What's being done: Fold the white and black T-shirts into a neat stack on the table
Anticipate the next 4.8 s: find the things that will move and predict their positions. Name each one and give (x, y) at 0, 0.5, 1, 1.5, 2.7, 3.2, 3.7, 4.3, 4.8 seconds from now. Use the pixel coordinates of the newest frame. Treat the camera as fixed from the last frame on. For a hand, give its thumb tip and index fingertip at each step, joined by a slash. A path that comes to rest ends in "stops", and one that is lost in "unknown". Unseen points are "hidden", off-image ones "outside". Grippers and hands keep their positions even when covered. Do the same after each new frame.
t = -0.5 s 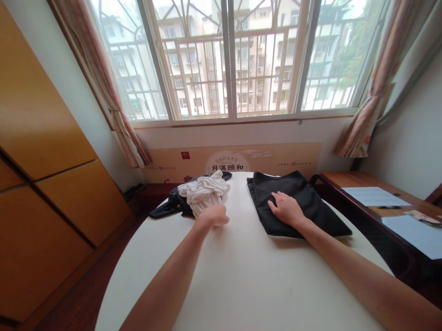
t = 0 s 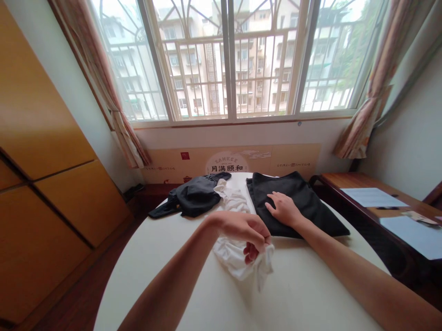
white T-shirt: (236, 210) (246, 243) (242, 232) (235, 228) (243, 217) (256, 202) (241, 208) (245, 202) (240, 198)
left hand: (265, 256)/(259, 253) (245, 231)/(237, 225) (235, 187)/(235, 194) (218, 176)/(222, 182) (205, 176)/(209, 182) (193, 173)/(197, 180) (199, 185)/(195, 181) (245, 229)/(245, 226) (183, 187)/(178, 192)
right hand: (267, 203)/(268, 195) (266, 204)/(265, 198) (263, 204)/(264, 198) (249, 216)/(256, 222) (260, 213)/(263, 216) unknown

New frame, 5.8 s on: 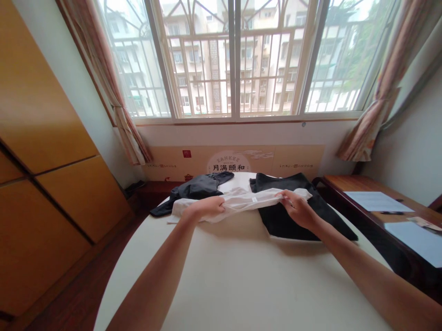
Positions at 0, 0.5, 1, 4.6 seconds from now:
white T-shirt: (239, 199) (234, 214) (270, 239) (247, 198)
left hand: (223, 211)/(222, 212) (226, 208)/(218, 212) (350, 310)/(348, 309) (224, 198)/(224, 202)
right hand: (279, 198)/(277, 201) (279, 210)/(284, 214) (281, 202)/(279, 196) (254, 226)/(248, 222)

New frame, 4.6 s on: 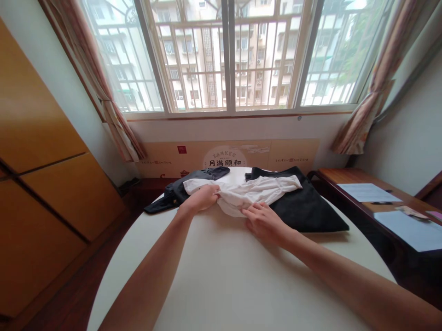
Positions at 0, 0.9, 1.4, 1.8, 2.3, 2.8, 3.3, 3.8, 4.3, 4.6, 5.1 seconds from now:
white T-shirt: (243, 193) (263, 215) (262, 220) (257, 234) (252, 238) (248, 239) (246, 237) (246, 237) (249, 236) (248, 237) (245, 236)
left hand: (219, 194)/(219, 197) (227, 200)/(227, 197) (241, 266)/(246, 259) outside/(234, 322) (211, 187)/(214, 179) (190, 173)/(190, 174) (187, 168)/(186, 169) (189, 174)/(184, 170) (216, 182)/(220, 176) (215, 178)/(214, 174) (211, 170)/(211, 172)
right hand: (250, 220)/(244, 217) (291, 186)/(287, 181) (275, 207)/(276, 210) (290, 256)/(289, 248) (272, 179)/(271, 178) (277, 175)/(276, 176) (274, 167)/(273, 167) (284, 184)/(288, 176) (303, 179)/(301, 177) (275, 176)/(272, 170) (265, 169)/(266, 170)

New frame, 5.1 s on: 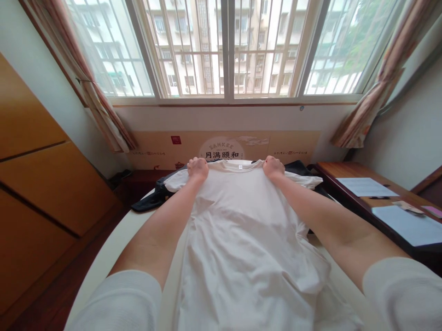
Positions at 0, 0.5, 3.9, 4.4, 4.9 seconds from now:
white T-shirt: (243, 236) (247, 238) (249, 241) stops
left hand: (205, 165)/(206, 167) (210, 177)/(210, 174) (176, 185)/(170, 185) (174, 184)/(168, 182) (201, 189)/(203, 178)
right hand: (266, 164)/(266, 165) (259, 188)/(260, 174) (304, 185)/(309, 188) (320, 193)/(324, 193) (278, 183)/(276, 178)

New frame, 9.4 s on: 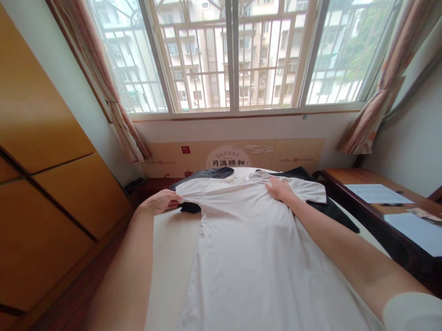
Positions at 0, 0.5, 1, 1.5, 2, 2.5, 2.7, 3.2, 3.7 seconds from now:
left hand: (186, 200)/(181, 198) (185, 196)/(180, 192) (229, 188)/(233, 184) (233, 183)/(227, 176) (242, 185)/(240, 175) (286, 224)/(283, 207) (286, 225)/(284, 208) (261, 197)/(251, 181) unknown
right hand: (267, 183)/(269, 177) (266, 183)/(268, 176) (261, 184)/(262, 176) (267, 182)/(266, 176) (304, 181)/(313, 181) unknown

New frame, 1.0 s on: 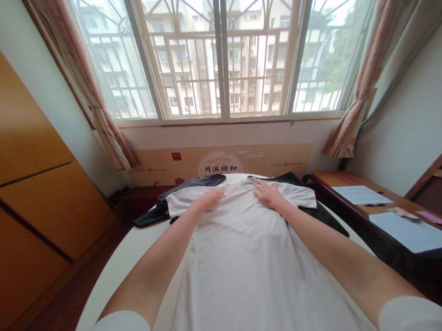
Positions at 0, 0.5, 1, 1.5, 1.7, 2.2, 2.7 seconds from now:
white T-shirt: (242, 245) (242, 245) (248, 245) (247, 248) (247, 250) (246, 254) (246, 256)
left hand: (221, 197)/(226, 192) (226, 191)/(220, 184) (235, 193)/(233, 183) (280, 233)/(277, 215) (281, 235)/(277, 215) (254, 206)/(244, 189) unknown
right hand: (254, 191)/(255, 183) (260, 189)/(259, 183) (295, 187)/(304, 187) unknown

